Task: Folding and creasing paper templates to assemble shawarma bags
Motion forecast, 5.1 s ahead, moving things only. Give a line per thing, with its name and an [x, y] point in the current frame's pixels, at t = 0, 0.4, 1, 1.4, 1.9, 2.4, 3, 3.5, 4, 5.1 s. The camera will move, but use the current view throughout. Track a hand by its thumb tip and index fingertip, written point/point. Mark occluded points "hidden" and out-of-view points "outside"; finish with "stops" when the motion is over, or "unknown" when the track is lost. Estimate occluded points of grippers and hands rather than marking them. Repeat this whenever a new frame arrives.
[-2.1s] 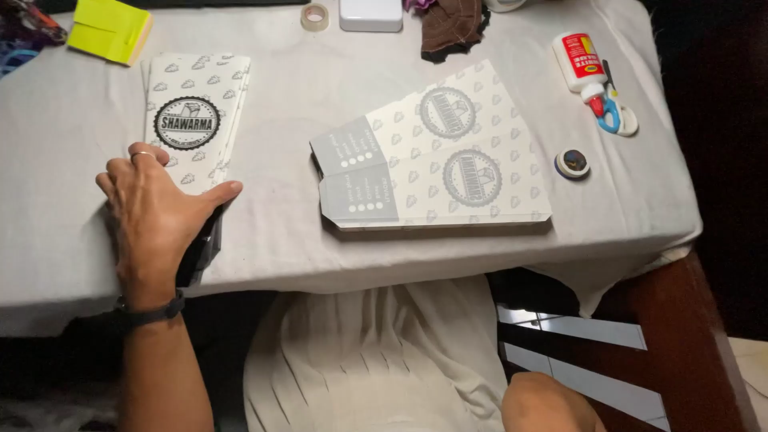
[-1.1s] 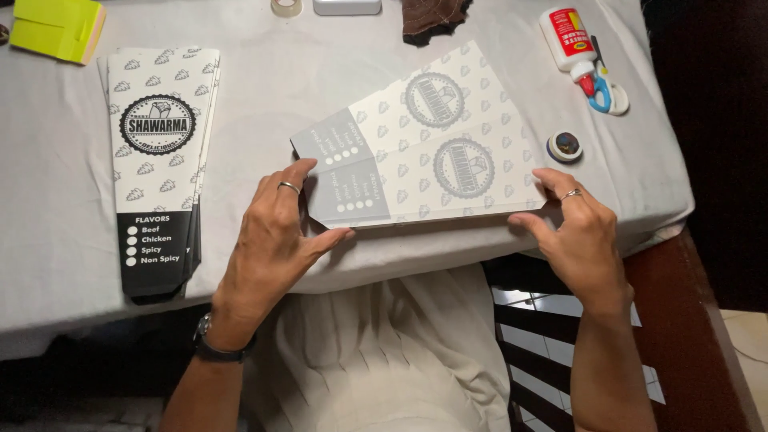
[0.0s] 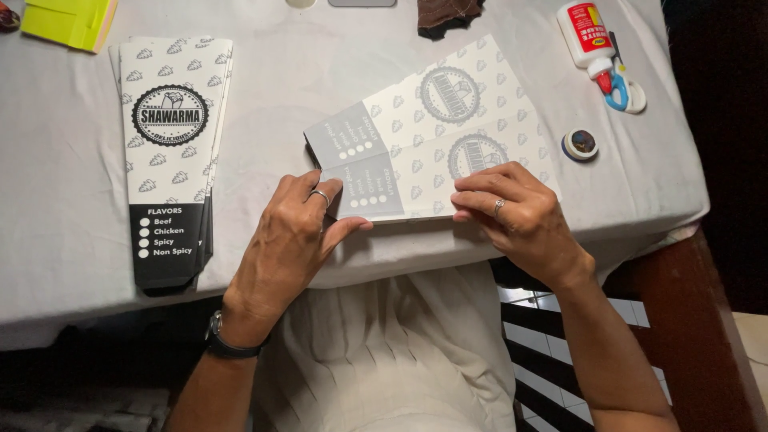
left hand: [366, 227]/[338, 186] [365, 224]/[337, 186] [366, 217]/[337, 186] [367, 220]/[335, 187] [367, 219]/[335, 188] [367, 211]/[333, 195] [369, 217]/[348, 204] [367, 216]/[349, 201] [367, 213]/[349, 202] [365, 204]/[351, 208]
right hand: [455, 207]/[456, 198] [454, 211]/[454, 198] [453, 206]/[454, 197] [451, 197]/[456, 196] [449, 203]/[452, 196] [446, 207]/[456, 199] [446, 194]/[456, 195] [442, 205]/[458, 200] [446, 199]/[459, 197] [411, 202]/[409, 206]

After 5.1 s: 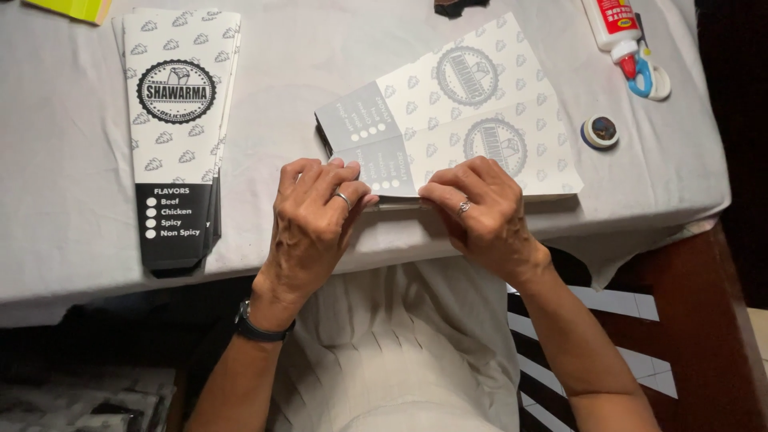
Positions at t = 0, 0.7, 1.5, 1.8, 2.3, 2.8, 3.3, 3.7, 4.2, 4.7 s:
left hand: [379, 191]/[364, 195] [364, 192]/[352, 199] [369, 188]/[352, 202] [362, 191]/[344, 196] [388, 226]/[404, 201] [414, 230]/[437, 199] [430, 246]/[461, 191] [449, 263]/[475, 188] [442, 265]/[469, 190] [442, 262]/[469, 190]
right hand: [427, 191]/[424, 194] [421, 188]/[426, 192] [422, 190]/[424, 189] [422, 200]/[424, 192] [463, 191]/[465, 190] [470, 197]/[472, 187] [507, 189]/[517, 187] [501, 191]/[512, 184] [522, 185]/[542, 185] [590, 156]/[609, 146]

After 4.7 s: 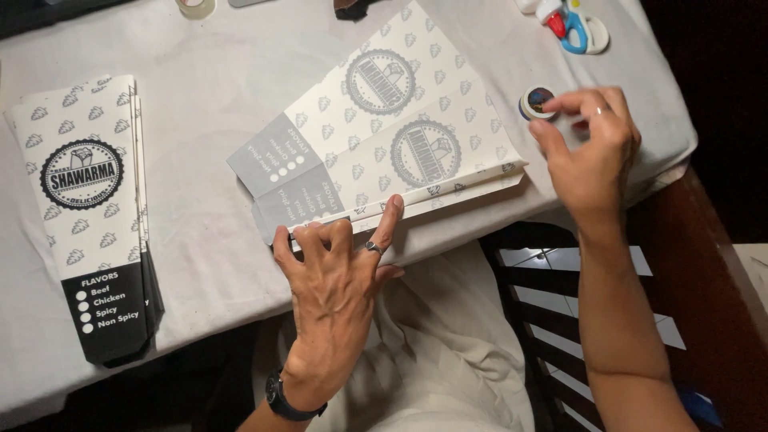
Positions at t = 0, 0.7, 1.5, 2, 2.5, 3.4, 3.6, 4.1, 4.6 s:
small round jar with dark lid: [538, 103] [496, 170] [416, 196] [375, 203] [337, 212] hidden hidden hidden [207, 244]
left hand: [400, 270]/[398, 198] [403, 262]/[401, 192] [399, 261]/[391, 191] [411, 251]/[351, 197] [396, 248]/[350, 200] [277, 224]/[256, 209] [359, 216]/[346, 199] [271, 233]/[266, 220] [282, 229]/[290, 235]
right hand: [528, 127]/[542, 114] [482, 186]/[487, 160] [417, 212]/[415, 186] [376, 224]/[371, 197] [337, 229]/[324, 177] [395, 213]/[391, 192] [395, 212]/[389, 191] [395, 220]/[391, 192] [387, 198]/[392, 193]

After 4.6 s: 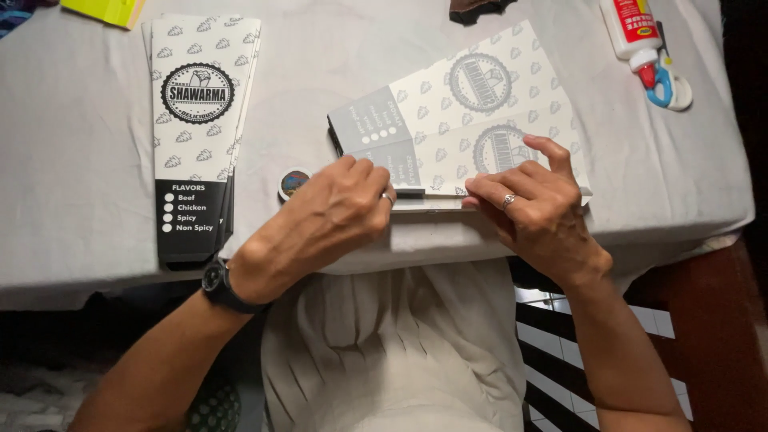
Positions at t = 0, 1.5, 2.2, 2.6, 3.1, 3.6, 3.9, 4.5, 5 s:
left hand: [360, 194]/[365, 201] [457, 211]/[421, 163] [453, 210]/[422, 164] [451, 215]/[424, 179] [398, 160]/[399, 157] [393, 166]/[397, 166] [394, 166]/[393, 167] [398, 163]/[400, 165] [407, 163]/[406, 171]
right hand: [466, 190]/[472, 187] [454, 62]/[453, 57] [462, 48]/[468, 44] [446, 172]/[447, 175] [440, 168]/[442, 171] [509, 186]/[508, 188] [537, 187]/[536, 190] [543, 180]/[543, 181] [541, 185]/[541, 190]

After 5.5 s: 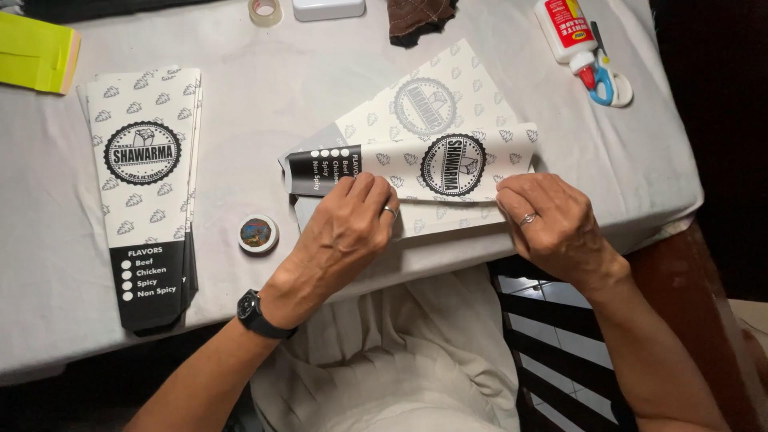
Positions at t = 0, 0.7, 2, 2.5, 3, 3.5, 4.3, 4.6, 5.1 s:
printed shawarma paper template: [413, 168] [420, 174] [429, 169] [424, 173] [435, 173] [418, 174] [412, 168] stops
small round jar with dark lid: [257, 234] [257, 234] [239, 238] [382, 163] [310, 168] [454, 138] [536, 168] [551, 184] [576, 174]
left hand: [379, 203]/[384, 205] [391, 206]/[387, 233] [420, 267]/[408, 230] [404, 255]/[432, 221] [413, 254]/[441, 213] [387, 246]/[428, 199] [386, 238]/[423, 194] [380, 238]/[425, 194] [416, 276]/[426, 195]
right hand: [502, 198]/[500, 201] [500, 202]/[498, 206] [267, 254]/[235, 240] [389, 190]/[371, 169] [336, 182]/[310, 168] [450, 161]/[438, 139] [526, 182]/[526, 156] [541, 194]/[542, 170] [511, 207]/[507, 207]

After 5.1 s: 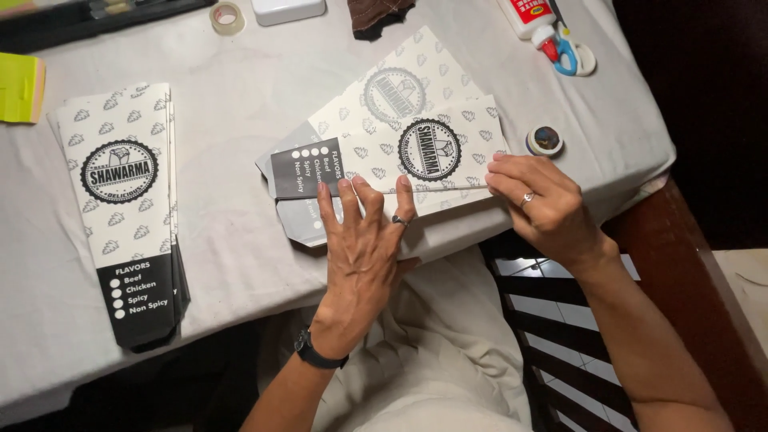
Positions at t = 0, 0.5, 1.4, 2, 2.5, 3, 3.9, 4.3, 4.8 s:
small round jar with dark lid: [545, 142] [545, 142] [348, 143] [466, 119] [257, 171] [501, 116] [274, 181] [436, 125] [548, 119]
left hand: [407, 263]/[405, 181] [405, 260]/[402, 179] [397, 240]/[419, 188] [394, 240]/[419, 186] [419, 257]/[428, 213] [395, 239]/[423, 189] [418, 249]/[432, 211] [408, 247]/[428, 189] [410, 196]/[419, 191]
right hand: [488, 182]/[484, 183] [488, 183]/[481, 185] [358, 161]/[345, 135] [471, 136]/[464, 113] [273, 193]/[258, 176] [499, 126]/[497, 107] [293, 194]/[273, 178] [434, 140]/[423, 119] [540, 121]/[543, 104]

